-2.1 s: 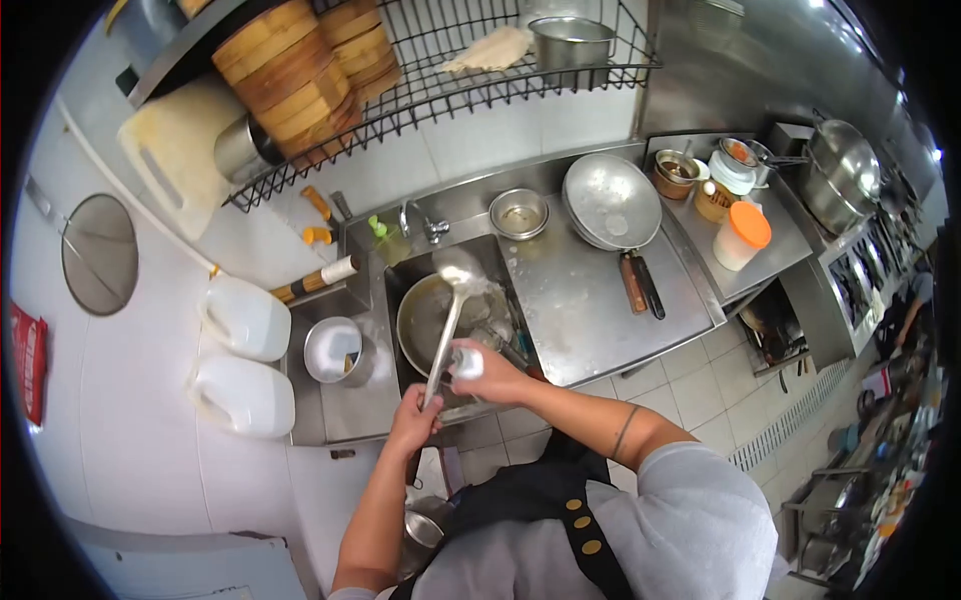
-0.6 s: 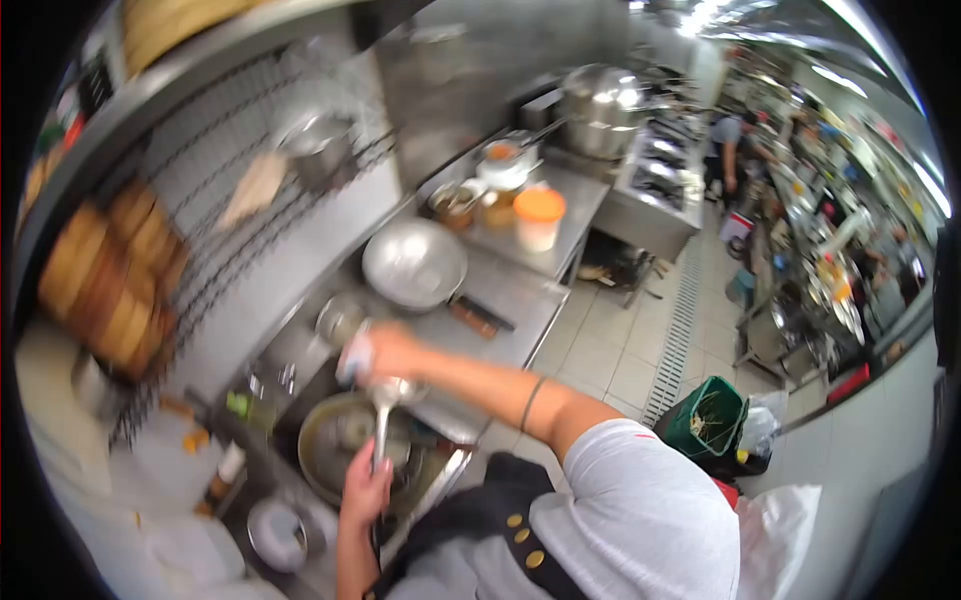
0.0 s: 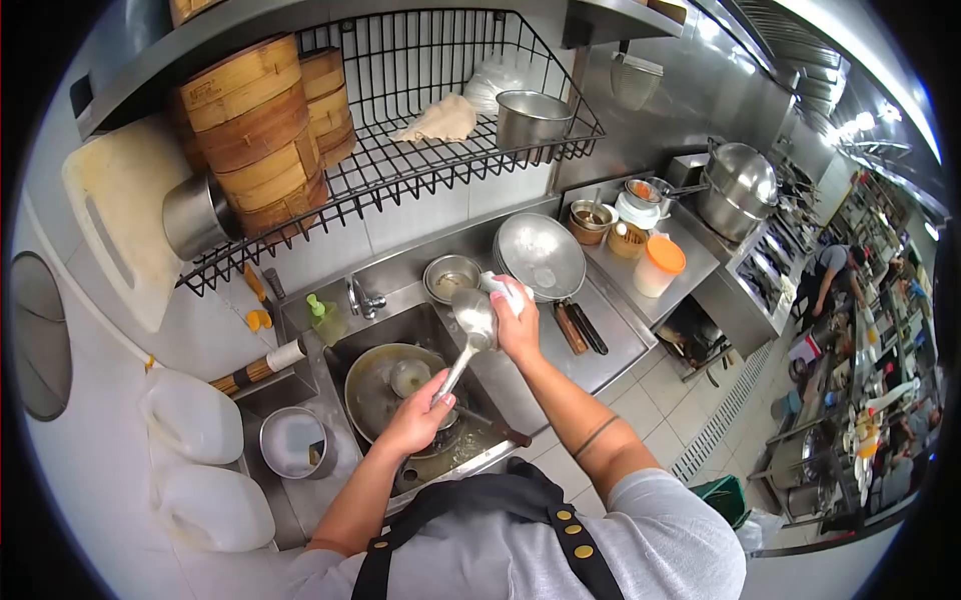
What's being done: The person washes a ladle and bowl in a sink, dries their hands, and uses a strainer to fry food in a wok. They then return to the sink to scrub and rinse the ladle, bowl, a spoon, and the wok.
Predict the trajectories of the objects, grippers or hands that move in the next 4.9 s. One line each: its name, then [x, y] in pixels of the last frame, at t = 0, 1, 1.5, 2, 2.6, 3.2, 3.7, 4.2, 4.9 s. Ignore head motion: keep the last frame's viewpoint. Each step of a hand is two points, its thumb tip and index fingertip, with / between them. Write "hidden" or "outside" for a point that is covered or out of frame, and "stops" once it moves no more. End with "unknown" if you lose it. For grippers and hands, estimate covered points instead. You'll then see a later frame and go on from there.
steel ladle with light wooden handle: [453, 375] [438, 368] [408, 374] [435, 360] [469, 367] [595, 363] [601, 342] stops
steel ladle with dark red-brown handle: [473, 415] [473, 415] [473, 415] [473, 415] [473, 415] [473, 415] [452, 401] [413, 380] [381, 414]
pale blue-white scrubbing sponge: [503, 292] [490, 327] [445, 312] [477, 301] [510, 276] [613, 313] [618, 310] [414, 414] [399, 412]
left hand: [448, 396]/[443, 369] [445, 384]/[438, 357] [419, 375]/[426, 361] [454, 368]/[445, 335] [486, 381]/[486, 363] [593, 375]/[587, 374] [480, 412]/[481, 416] [434, 454]/[420, 452] [397, 438]/[392, 436]
right hand: [487, 302]/[494, 283] [497, 300]/[490, 301] [460, 340]/[445, 311] [481, 280]/[493, 272] [516, 288]/[508, 278] [599, 310]/[600, 311] [608, 307]/[620, 299] [406, 398]/[406, 399] [389, 411]/[387, 398]

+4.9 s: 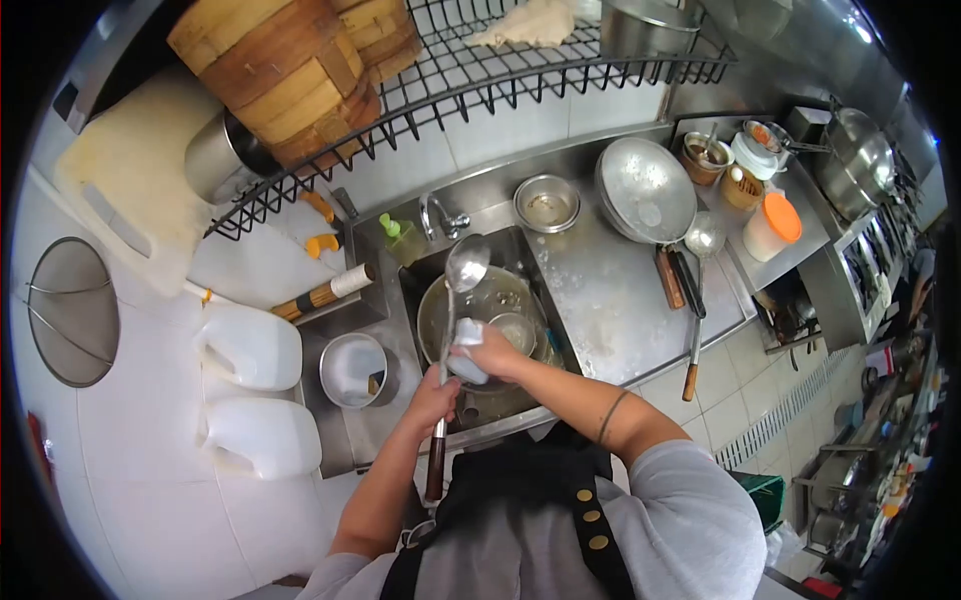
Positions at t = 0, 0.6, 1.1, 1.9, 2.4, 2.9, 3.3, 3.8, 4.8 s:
steel ladle with dark red-brown handle: [446, 352] [472, 341] [467, 347] [487, 375] [592, 370] [689, 319] [714, 313] [705, 323] [699, 322]
pale blue-white scrubbing sponge: [467, 352] [531, 221] [594, 274] [500, 305] [628, 297] [728, 297] [746, 260] [713, 274] [658, 310]
left hand: [459, 382]/[455, 379] [475, 402]/[471, 391] [466, 380]/[471, 362] [492, 415]/[502, 391] [600, 412]/[609, 394] [694, 337]/[699, 309] [712, 364]/[711, 378] [719, 357]/[717, 369] [507, 320]/[507, 317]
right hand: [456, 351]/[456, 335] [508, 229]/[523, 217] [566, 277]/[605, 254] [507, 329]/[488, 294] [630, 316]/[631, 284] [715, 288]/[732, 285] [732, 263]/[749, 239] [702, 287]/[719, 258] [640, 317]/[664, 287]

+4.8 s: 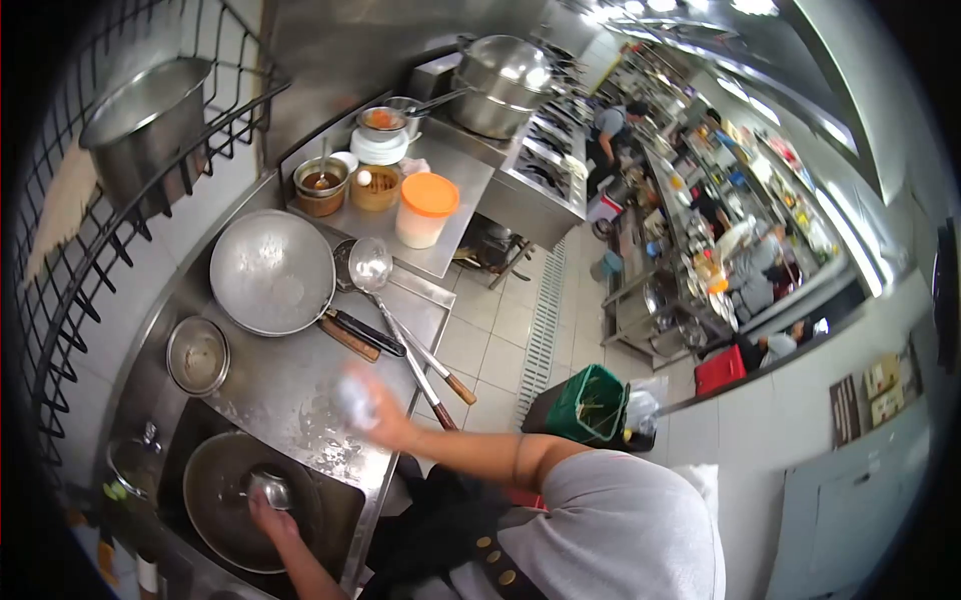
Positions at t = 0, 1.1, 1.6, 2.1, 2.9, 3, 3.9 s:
pale blue-white scrubbing sponge: [356, 400] [241, 532] [283, 502] [328, 469] [372, 444] [376, 447] [349, 471]
small steel bowl: [269, 490] [240, 502] [266, 520] [247, 495] [324, 409] stops
left hand: [257, 487]/[256, 482] [223, 530]/[232, 509] [229, 534]/[250, 515] [242, 526]/[235, 517] [247, 446]/[236, 447] [257, 439]/[249, 441] [273, 502]/[279, 495]
right hand: [346, 422]/[345, 373] [256, 532]/[242, 519] [317, 560]/[288, 547] [321, 470]/[315, 466] [375, 466]/[364, 435] [378, 467]/[364, 438] [344, 462]/[335, 465]

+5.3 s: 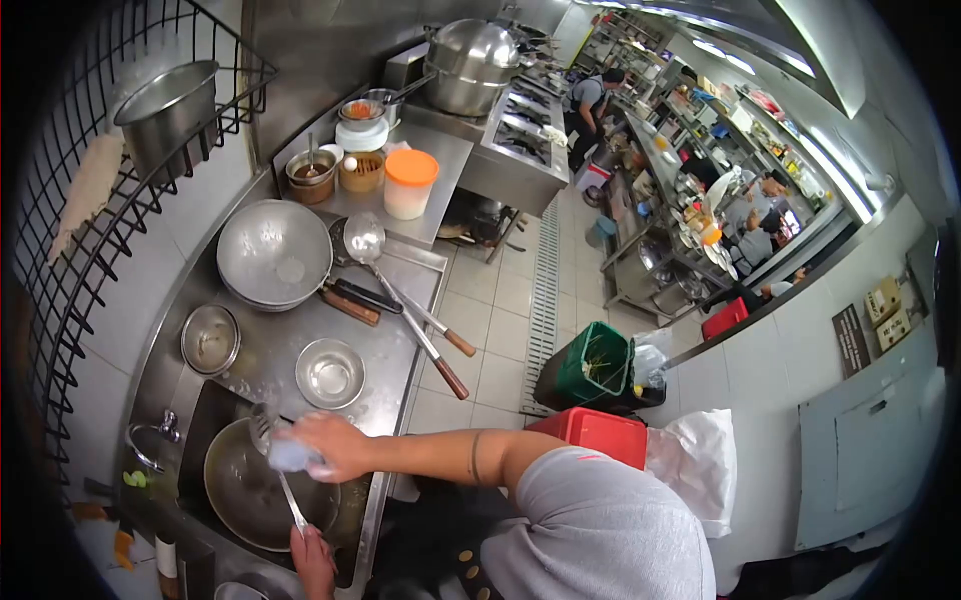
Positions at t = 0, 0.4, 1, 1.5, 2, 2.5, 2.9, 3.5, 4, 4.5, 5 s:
pale blue-white scrubbing sponge: [293, 453] [277, 435] [267, 407] [271, 422] [285, 408] [268, 393] [275, 437] [360, 344] [429, 253] [422, 286] [434, 302]
slotted steel spoon with blue handle: [290, 496] [302, 490] [305, 488] [286, 513] [285, 504] [304, 487] [310, 482] [306, 320] [352, 296] [395, 274] [395, 274]
left hand: [310, 528]/[318, 530] [333, 535]/[337, 539] [337, 532]/[342, 536] [295, 541]/[314, 545] [295, 521]/[304, 525] [312, 504]/[315, 501] [318, 495]/[318, 491] [315, 311]/[321, 306] [310, 323]/[308, 315] [280, 480]/[274, 480] [321, 472]/[304, 463]
right hand: [315, 468]/[283, 434] [290, 445]/[264, 424] [272, 425]/[266, 397] [265, 427]/[258, 400] [284, 441]/[270, 388] [277, 435]/[264, 403] [286, 438]/[275, 402] [356, 356]/[357, 322] [434, 273]/[430, 246] [425, 297]/[418, 273] [432, 318]/[430, 289]

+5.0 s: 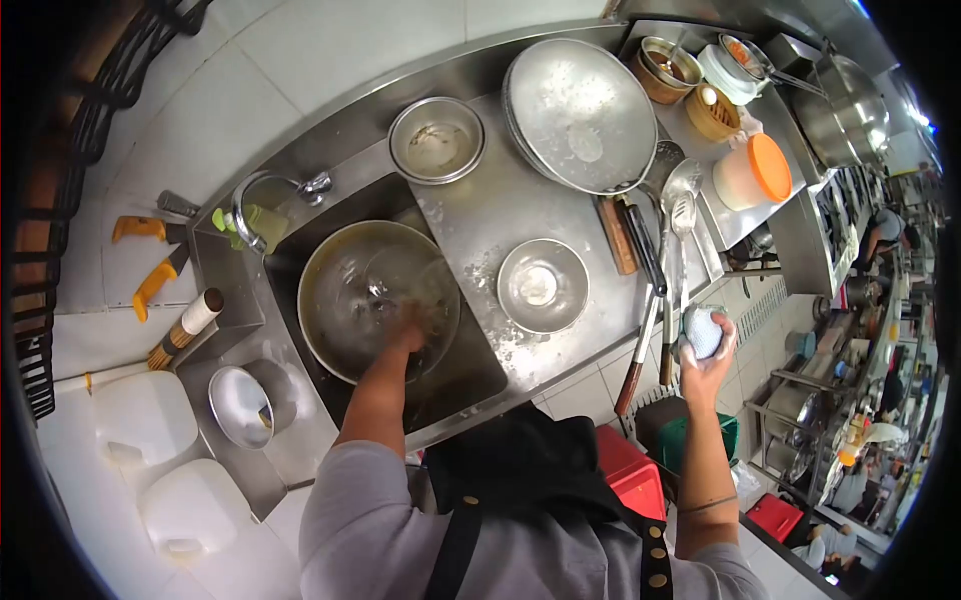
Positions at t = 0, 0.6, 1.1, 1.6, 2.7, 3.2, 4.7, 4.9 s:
pale blue-white scrubbing sponge: [703, 333] [594, 373] [547, 358] [460, 396] [312, 436] [237, 400] [324, 437] [322, 464]
large dark wok with metal handle: [378, 301] [379, 307] [391, 372] [391, 442] [343, 470] [340, 486] [366, 486] [368, 481]
left hand: [436, 330]/[427, 307] [388, 399]/[386, 398] [333, 425]/[327, 428] [335, 542]/[338, 532] [362, 533]/[359, 533] [371, 540]/[367, 540] [376, 544]/[372, 546] [379, 544]/[376, 545]
right hand: [687, 344]/[712, 318] [579, 386]/[604, 357] [541, 373]/[552, 337] [474, 413]/[462, 376] [318, 423]/[310, 406] [252, 408]/[223, 393] [341, 461]/[311, 429] [331, 459]/[312, 424]

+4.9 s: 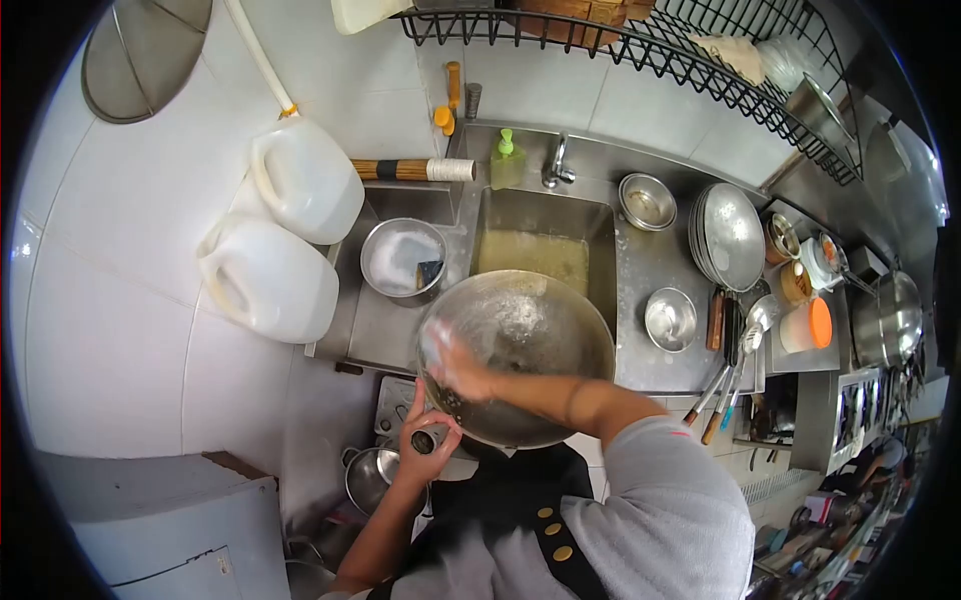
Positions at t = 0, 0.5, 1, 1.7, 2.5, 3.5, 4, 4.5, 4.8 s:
pale blue-white scrubbing sponge: [435, 346] [474, 351] [499, 344] [501, 333] [482, 368] [531, 257] [505, 289] [437, 387] [475, 306]
large dark wok with metal handle: [515, 358] [521, 361] [529, 365] [520, 363] [535, 326] [578, 316] [557, 341] [518, 359] [515, 358]
left hand: [454, 434]/[451, 432] [452, 439]/[449, 434] [448, 429]/[444, 427] [455, 430]/[447, 426] [484, 349]/[479, 356] [546, 363]/[517, 371] [515, 392]/[497, 401] [447, 412]/[446, 421] [447, 418]/[445, 427]
right hand: [449, 347]/[460, 309] [474, 377]/[462, 341] [489, 380]/[488, 343] [491, 363]/[492, 329] [499, 363]/[479, 354] [515, 307]/[518, 267] [492, 330]/[493, 289] [449, 420]/[431, 386] [471, 347]/[467, 313]

